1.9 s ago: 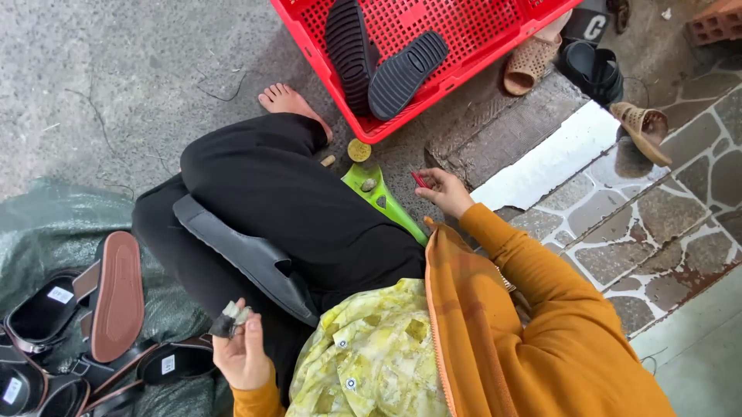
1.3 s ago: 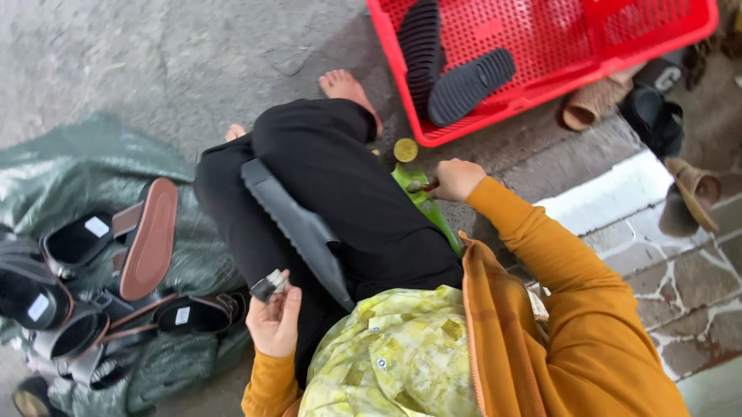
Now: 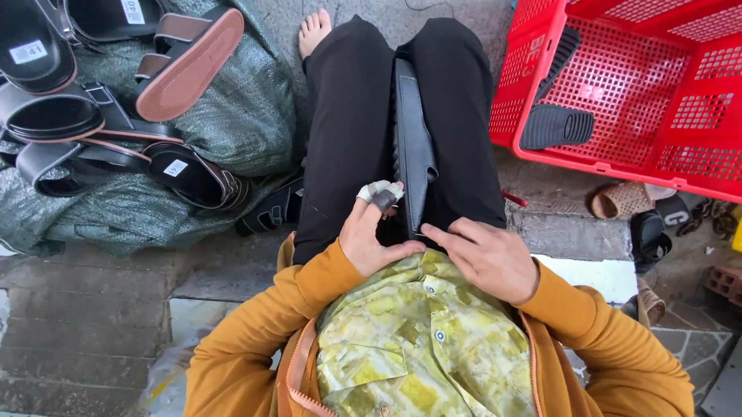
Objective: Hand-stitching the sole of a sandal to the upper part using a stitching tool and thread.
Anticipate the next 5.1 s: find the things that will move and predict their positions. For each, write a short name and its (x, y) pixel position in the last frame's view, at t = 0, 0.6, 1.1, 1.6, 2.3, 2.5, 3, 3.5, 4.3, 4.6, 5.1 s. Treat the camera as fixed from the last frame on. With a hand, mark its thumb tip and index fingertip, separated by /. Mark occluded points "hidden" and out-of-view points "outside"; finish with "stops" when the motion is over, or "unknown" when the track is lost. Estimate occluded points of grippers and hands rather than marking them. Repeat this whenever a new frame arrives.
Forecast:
left hand: (428, 247)/(401, 183) (425, 252)/(406, 184) (361, 259)/(358, 169) (401, 270)/(404, 221) (390, 239)/(380, 216) (394, 250)/(394, 218) (329, 251)/(326, 233) (142, 292)/(150, 283) (431, 255)/(401, 213) (431, 254)/(405, 194) (431, 249)/(404, 200)
right hand: (449, 244)/(425, 230) (445, 241)/(430, 215) (430, 250)/(423, 224) (409, 270)/(407, 261) (424, 255)/(422, 236) (440, 257)/(427, 240) outside (702, 154)/(704, 113) (465, 241)/(431, 227) (460, 239)/(426, 226) (436, 244)/(431, 229)

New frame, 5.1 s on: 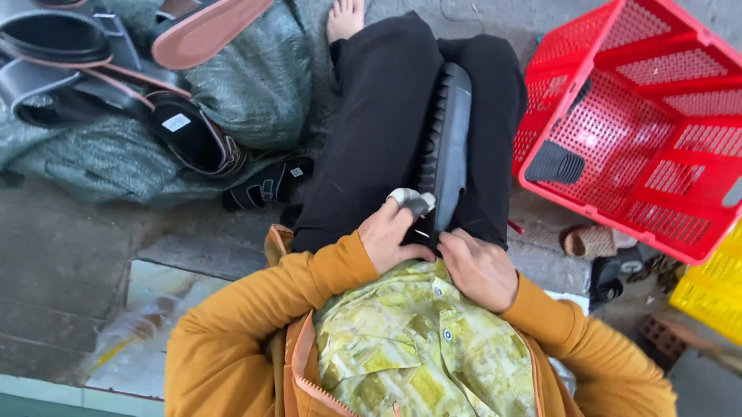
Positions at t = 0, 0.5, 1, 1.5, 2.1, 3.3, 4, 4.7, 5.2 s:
wooden-handled stitching awl: (431, 237) (434, 241) (487, 260) (479, 267) (469, 275) (426, 235) (438, 245) (452, 255) (454, 260)
thin black thread: hidden (328, 212) (351, 244) (364, 230) hidden hidden (342, 217) (349, 220) (348, 218)
left hand: (445, 260)/(425, 207) (418, 252)/(417, 226) (456, 283)/(440, 279) (469, 319)/(446, 299) (420, 215)/(438, 235) (438, 258)/(421, 203) (445, 261)/(426, 252) (446, 274)/(421, 275) (442, 275)/(426, 272)
right hand: (442, 254)/(438, 238) (445, 259)/(444, 243) (458, 272)/(465, 238) (478, 331)/(470, 318) (472, 277)/(456, 268) (442, 256)/(434, 239) (515, 277)/(481, 263) (470, 264)/(461, 254) (469, 266)/(461, 258)

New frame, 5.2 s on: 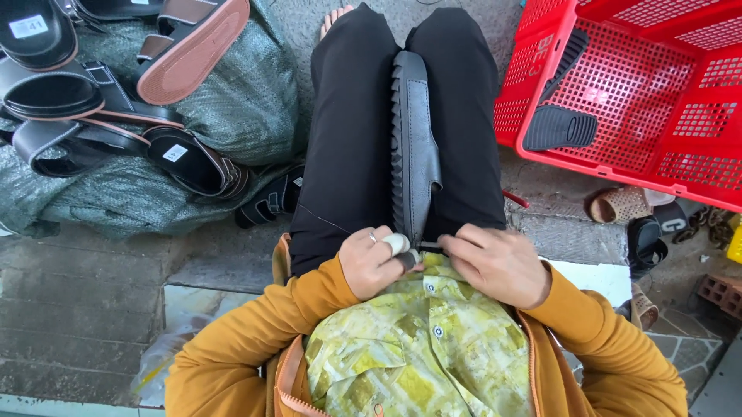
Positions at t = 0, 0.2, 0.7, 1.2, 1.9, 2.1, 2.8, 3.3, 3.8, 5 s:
black slide sandal with ridged sole: (414, 148) (412, 146) (411, 133) (407, 140) (412, 140) (411, 142) (417, 144) (414, 136) (416, 150) (417, 141)
wooden-handled stitching awl: (437, 246) (568, 203) (460, 247) (445, 237) (425, 223) (424, 224) (429, 227) (439, 231) hidden (412, 214)
thin black thread: (325, 220) (445, 229) hidden hidden (311, 172) (311, 172) (325, 194) (335, 210) (439, 228) hidden
left hand: (422, 263)/(408, 261) (419, 286)/(401, 253) (384, 146)/(406, 172) (414, 244)/(391, 173) (429, 241)/(394, 197) (427, 243)/(393, 197) (398, 226)/(401, 213) (419, 243)/(405, 250) (402, 243)/(379, 221) (424, 225)/(409, 175)
right hand: (453, 250)/(444, 243) (589, 186)/(575, 193) (442, 249)/(429, 243) (463, 239)/(432, 221) (453, 235)/(423, 219) (453, 240)/(426, 220) (430, 238)/(428, 219) (456, 239)/(446, 228) (532, 264)/(528, 207) (434, 229)/(427, 212)

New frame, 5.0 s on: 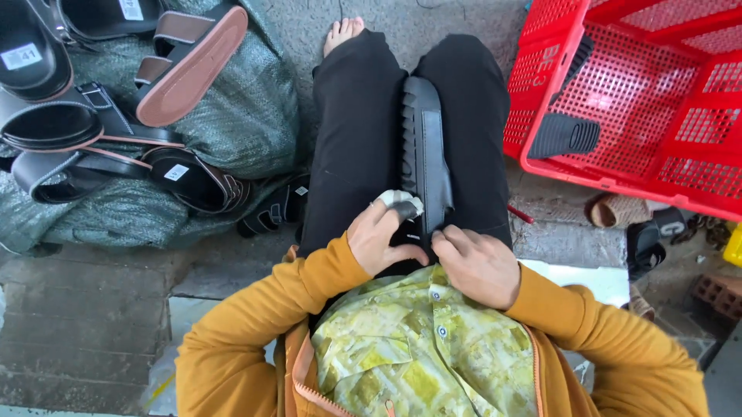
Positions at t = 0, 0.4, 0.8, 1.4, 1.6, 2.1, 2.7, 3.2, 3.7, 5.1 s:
wooden-handled stitching awl: (420, 239) (420, 242) (434, 250) (458, 262) (467, 266) (442, 241) (437, 235) (442, 240) hidden (458, 246)
thin black thread: hidden hidden (337, 236) hidden hidden hidden (331, 169) (336, 195) (342, 223) hidden
left hand: (433, 256)/(418, 205) (402, 245)/(402, 232) (444, 263)/(448, 231) (414, 266)/(397, 227) (419, 248)/(416, 257) (379, 157)/(373, 130) (431, 250)/(415, 204) (421, 272)/(414, 259) (432, 250)/(439, 242) (373, 93)/(392, 129)
right hand: (442, 254)/(435, 237) (438, 259)/(431, 243) (537, 251)/(491, 246) (588, 247)/(554, 220) (465, 270)/(453, 260) (469, 244)/(443, 228) (466, 250)/(439, 233) (446, 251)/(441, 234) (493, 273)/(464, 255) (450, 254)/(443, 228)

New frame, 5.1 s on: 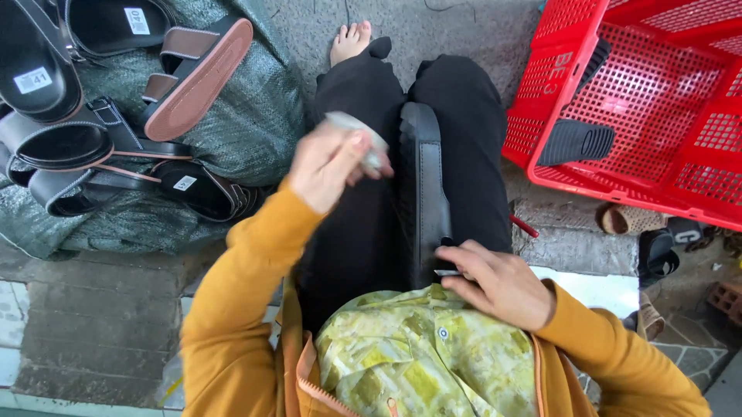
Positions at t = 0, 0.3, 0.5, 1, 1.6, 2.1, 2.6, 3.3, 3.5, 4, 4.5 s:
wooden-handled stitching awl: (454, 273) (433, 258) (434, 255) (439, 253) hidden hidden hidden (435, 247) (435, 247) (468, 274) (505, 305)
thin black thread: hidden (327, 198) (327, 198) (332, 226) (338, 253) (454, 273) hidden hidden hidden hidden (340, 240)
left hand: (368, 130)/(388, 162) (417, 265)/(403, 211) (427, 273)/(407, 227) (421, 272)/(393, 264) (431, 272)/(438, 265) (414, 282)/(395, 243) (377, 109)/(396, 148) (427, 268)/(414, 220) (426, 261)/(401, 237) (430, 258)/(403, 242) (423, 283)/(407, 289)
right hand: (446, 281)/(440, 256) (462, 271)/(435, 253) (462, 269)/(436, 251) (446, 263)/(444, 251) (491, 299)/(460, 283) (468, 292)/(468, 250) (454, 267)/(437, 260) (450, 263)/(434, 243) (442, 259)/(441, 249) (480, 274)/(471, 275) (468, 278)/(456, 266)

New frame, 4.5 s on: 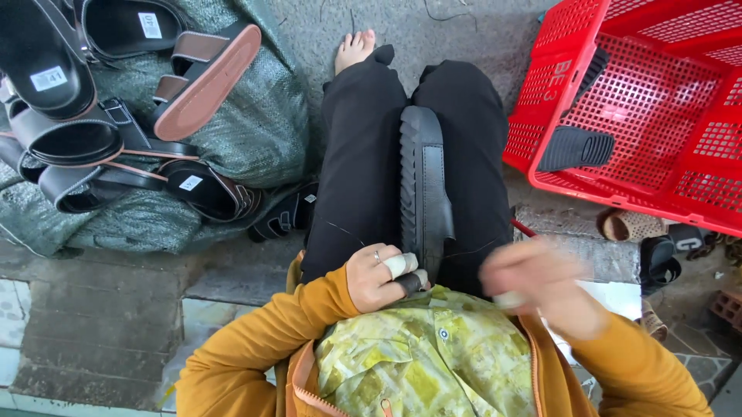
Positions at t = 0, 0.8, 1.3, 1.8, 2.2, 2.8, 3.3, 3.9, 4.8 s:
wooden-handled stitching awl: (508, 300) (462, 249) (464, 282) (441, 245) (435, 240) (439, 241) (452, 245) (427, 232) (455, 274)
thin black thread: (345, 233) hidden hidden hidden (334, 180) (327, 224) hidden hidden (345, 232)
left hand: (426, 276)/(410, 282) (407, 267)/(391, 269) (371, 199)/(407, 207) (358, 147)/(361, 124) (426, 258)/(412, 212) (404, 250)/(411, 235) (400, 220)/(381, 186) (434, 254)/(421, 201) (432, 256)/(439, 247)
right hand: (471, 273)/(459, 261) (460, 271)/(456, 224) (469, 267)/(456, 260) (469, 252)/(441, 234) (466, 256)/(439, 236) (440, 253)/(436, 232) (485, 256)/(456, 239) (448, 247)/(438, 230) (483, 278)/(459, 266)

